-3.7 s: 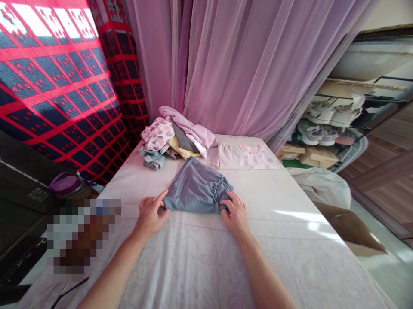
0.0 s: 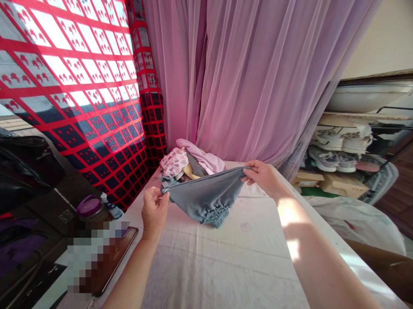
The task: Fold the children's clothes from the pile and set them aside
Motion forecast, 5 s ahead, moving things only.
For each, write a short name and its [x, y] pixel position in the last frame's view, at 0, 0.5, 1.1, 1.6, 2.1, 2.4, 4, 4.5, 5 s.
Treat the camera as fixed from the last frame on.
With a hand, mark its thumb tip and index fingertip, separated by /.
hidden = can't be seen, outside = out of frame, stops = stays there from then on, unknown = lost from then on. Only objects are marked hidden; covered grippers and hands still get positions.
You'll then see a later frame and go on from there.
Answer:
blue-gray children's shorts: [208, 196] [220, 201] [226, 210] [227, 211] [210, 207] [210, 199] [216, 214] [229, 212] [279, 208]
left hand: [167, 193]/[159, 191] [176, 201]/[175, 200] [189, 236]/[191, 236] [190, 244]/[192, 244] [164, 189]/[168, 183] [164, 188]/[164, 184] [163, 204]/[157, 201] [183, 203]/[181, 199] [274, 250]/[257, 241]
right hand: [239, 169]/[244, 168] [251, 173]/[254, 172] [239, 180]/[243, 177] [240, 181]/[243, 178] [246, 173]/[247, 170] [252, 177]/[254, 175] [267, 201]/[269, 201] [272, 183]/[270, 183] [300, 151]/[295, 151]

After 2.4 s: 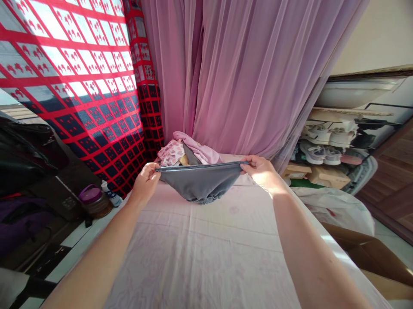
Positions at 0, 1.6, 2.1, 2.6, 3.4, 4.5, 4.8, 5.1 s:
blue-gray children's shorts: [201, 182] [206, 194] [216, 193] [259, 188] [208, 206] [211, 203] [212, 201] [212, 200]
left hand: [160, 172]/[160, 169] [159, 185]/[154, 184] [176, 183]/[175, 182] [246, 215]/[235, 210] [187, 227]/[192, 228] [190, 208]/[190, 201] [201, 237]/[206, 229] [198, 224]/[198, 229]
right hand: [239, 164]/[241, 162] [251, 184]/[253, 185] [256, 169]/[256, 169] [282, 141]/[280, 142] [207, 183]/[203, 181] [241, 192]/[241, 193] [244, 204]/[245, 201] [243, 204]/[241, 200]

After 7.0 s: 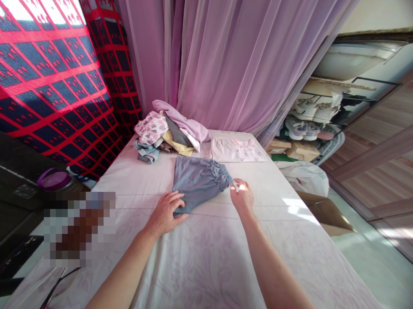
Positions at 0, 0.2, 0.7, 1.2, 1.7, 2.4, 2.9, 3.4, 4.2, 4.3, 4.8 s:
left hand: [184, 214]/[183, 209] [186, 217]/[185, 210] [181, 208]/[184, 206] [182, 220]/[185, 210] [174, 212]/[179, 211] [179, 184]/[179, 186] [181, 178]/[179, 177] [205, 199]/[205, 187] [198, 195]/[193, 180] [195, 194]/[188, 180] [186, 191]/[185, 180]
right hand: [233, 185]/[232, 180] [231, 178]/[234, 182] [232, 180]/[233, 183] [225, 203]/[216, 199] [217, 204]/[215, 204] [219, 196]/[217, 199] [218, 196]/[217, 196] [220, 196]/[218, 197] [208, 207]/[206, 192] [208, 207]/[206, 193] [193, 206]/[190, 193]

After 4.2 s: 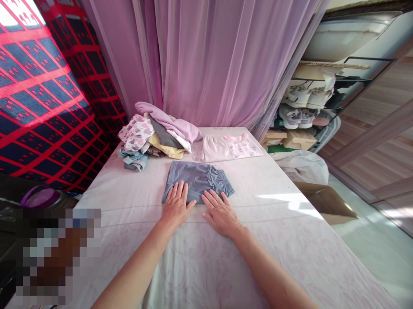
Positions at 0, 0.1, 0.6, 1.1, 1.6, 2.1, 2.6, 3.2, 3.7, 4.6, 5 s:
left hand: [192, 201]/[186, 185] [188, 200]/[181, 185] [179, 198]/[177, 186] [167, 195]/[168, 190] [167, 198]/[169, 197] [172, 195]/[176, 190] [170, 189]/[172, 182] [174, 192]/[172, 186] [171, 190]/[170, 194] [170, 189]/[166, 193] [166, 188]/[165, 189]
right hand: [203, 213]/[200, 197] [203, 213]/[200, 198] [186, 215]/[183, 200] [202, 214]/[200, 199] [183, 191]/[185, 189] [184, 191]/[182, 191] [187, 188]/[185, 184] [190, 187]/[186, 188] [192, 185]/[189, 185] [199, 190]/[196, 188] [183, 211]/[182, 195]

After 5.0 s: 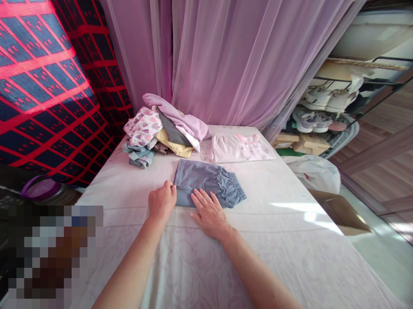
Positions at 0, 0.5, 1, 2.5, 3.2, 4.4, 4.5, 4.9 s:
left hand: [173, 186]/[171, 188] [176, 186]/[179, 186] [177, 182]/[174, 187] [187, 199]/[188, 185] [169, 202]/[172, 192] [158, 213]/[166, 203] [156, 213]/[164, 204] [168, 201]/[171, 181]

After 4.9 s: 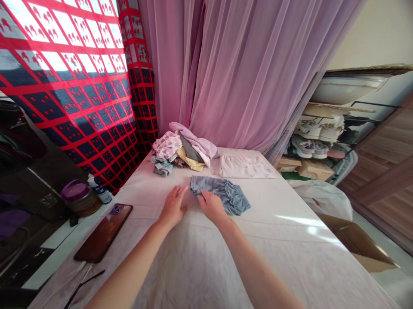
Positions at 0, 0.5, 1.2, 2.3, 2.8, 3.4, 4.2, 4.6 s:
blue-gray children's shorts: [219, 193] [217, 177] [208, 209] [205, 199] [205, 197] [206, 197] [203, 196] [203, 196]
left hand: [183, 205]/[187, 187] [194, 167]/[195, 167] [177, 225]/[193, 218] [190, 185]/[185, 181] [196, 179]/[191, 179] [190, 182]/[184, 185] [186, 193]/[184, 195] [182, 194]/[183, 193]

